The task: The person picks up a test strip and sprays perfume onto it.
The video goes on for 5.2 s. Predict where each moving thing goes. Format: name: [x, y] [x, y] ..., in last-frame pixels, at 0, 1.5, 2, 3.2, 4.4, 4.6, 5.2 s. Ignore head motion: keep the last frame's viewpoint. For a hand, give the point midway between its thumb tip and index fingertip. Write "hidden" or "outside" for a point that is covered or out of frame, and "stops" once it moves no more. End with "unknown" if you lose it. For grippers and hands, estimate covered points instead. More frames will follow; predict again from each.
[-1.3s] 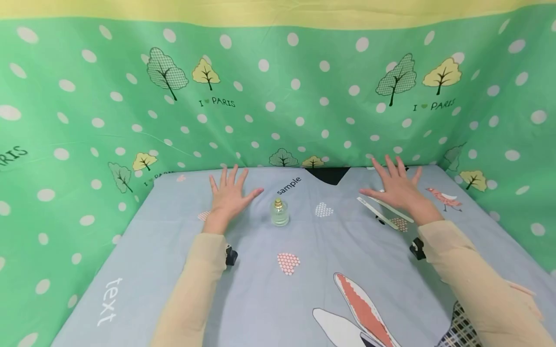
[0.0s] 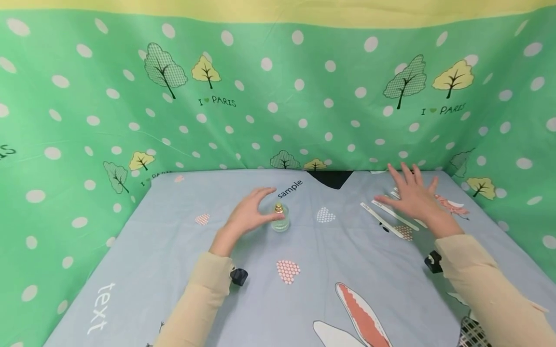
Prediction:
left hand: [277, 203] [277, 211] [278, 211] [278, 212] [278, 215] [279, 216] [280, 208]

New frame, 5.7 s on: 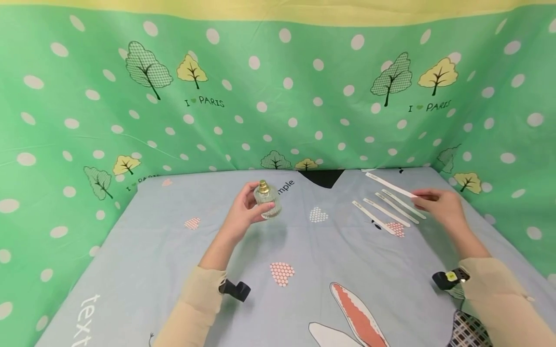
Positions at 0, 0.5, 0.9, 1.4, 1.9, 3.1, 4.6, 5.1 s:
glass perfume bottle with gold sprayer: [266, 199] [264, 194] [268, 197] [269, 200] [271, 203] [272, 206] stops
white paper test strip: [391, 186] [372, 183] [360, 180] [350, 179] [341, 181] [332, 185] [318, 191] [310, 192]
left hand: [266, 195] [262, 184] [269, 187] [271, 192] [273, 193] [275, 197] stops
right hand: [413, 196] [394, 191] [383, 186] [372, 185] [363, 186] [354, 188] [339, 192] [332, 193]

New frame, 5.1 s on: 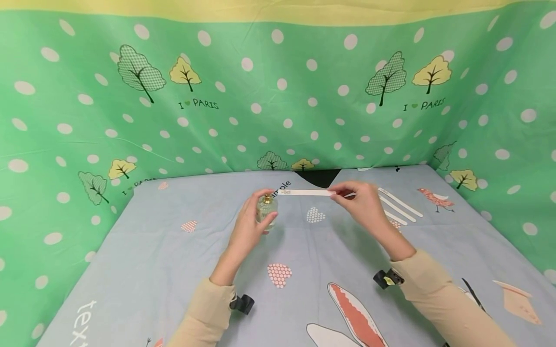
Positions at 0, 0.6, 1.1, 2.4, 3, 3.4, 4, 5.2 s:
white paper test strip: [306, 193] [307, 191] [310, 186] [316, 179] [315, 180] [313, 183] [313, 190] [315, 195]
right hand: [328, 193] [327, 191] [330, 186] [334, 181] [332, 181] [329, 184] [329, 191] [355, 189]

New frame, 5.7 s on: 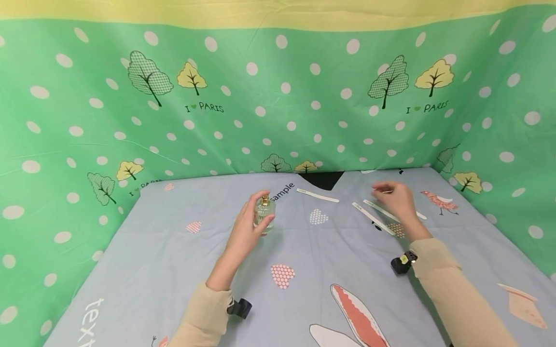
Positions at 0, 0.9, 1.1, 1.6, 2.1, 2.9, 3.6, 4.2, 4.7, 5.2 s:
glass perfume bottle with gold sprayer: [265, 211] [265, 211] [264, 211] [265, 211] [265, 211] [264, 211] [265, 211] [260, 209] [252, 207] [254, 203]
white paper test strip: [404, 204] [404, 204] [404, 204] [404, 204] [404, 204] [404, 204] [404, 203] [401, 202] [398, 195] [385, 179]
left hand: [267, 205] [268, 204] [268, 204] [267, 205] [267, 205] [267, 205] [267, 205] [264, 203] [255, 199] [257, 194]
right hand: [372, 189] [397, 190] [401, 190] [410, 192] [415, 197] [420, 206] [424, 214] [421, 218] [416, 208] [406, 191]

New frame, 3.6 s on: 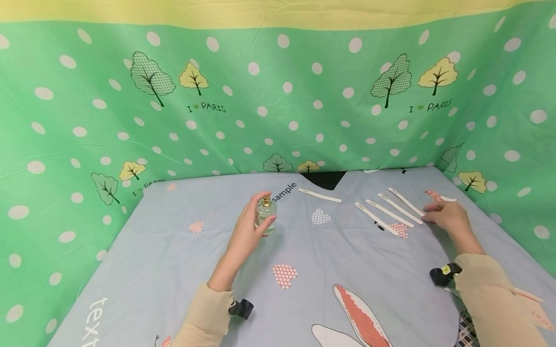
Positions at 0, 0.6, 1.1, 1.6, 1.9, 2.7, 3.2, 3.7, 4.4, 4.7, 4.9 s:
glass perfume bottle with gold sprayer: [267, 211] [262, 209] [254, 207] [256, 203] [258, 200] [264, 201] [268, 200] [271, 201] stops
white paper test strip: [407, 202] [404, 203] [402, 196] [391, 181] [379, 181] [350, 178] [340, 180] [333, 181] [324, 182] stops
left hand: [269, 205] [266, 203] [257, 199] [259, 194] [261, 193] [267, 191] [272, 192] [275, 192] stops
right hand: [427, 214] [425, 218] [419, 208] [409, 191] [397, 190] [370, 185] [360, 185] [353, 186] [343, 187] stops

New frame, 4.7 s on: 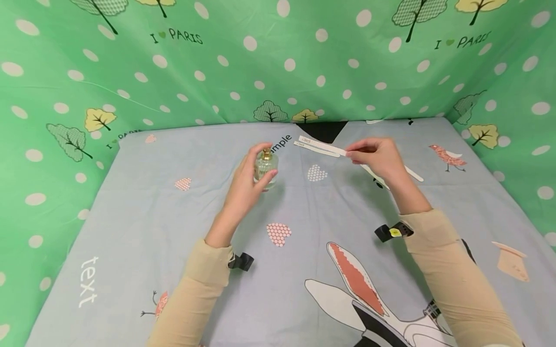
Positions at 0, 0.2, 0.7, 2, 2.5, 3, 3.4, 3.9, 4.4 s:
glass perfume bottle with gold sprayer: [267, 167] [267, 167] [268, 168] [269, 171] [267, 172] [265, 171] [259, 169] [254, 169] [253, 172]
white paper test strip: [323, 146] [321, 146] [314, 150] [301, 156] [298, 157] [298, 157] [302, 155] [305, 152] [309, 150]
left hand: [270, 157] [270, 157] [271, 158] [272, 162] [271, 163] [268, 162] [262, 160] [258, 160] [256, 161]
right hand: [345, 150] [344, 151] [337, 154] [325, 160] [322, 161] [321, 161] [326, 159] [328, 156] [330, 155]

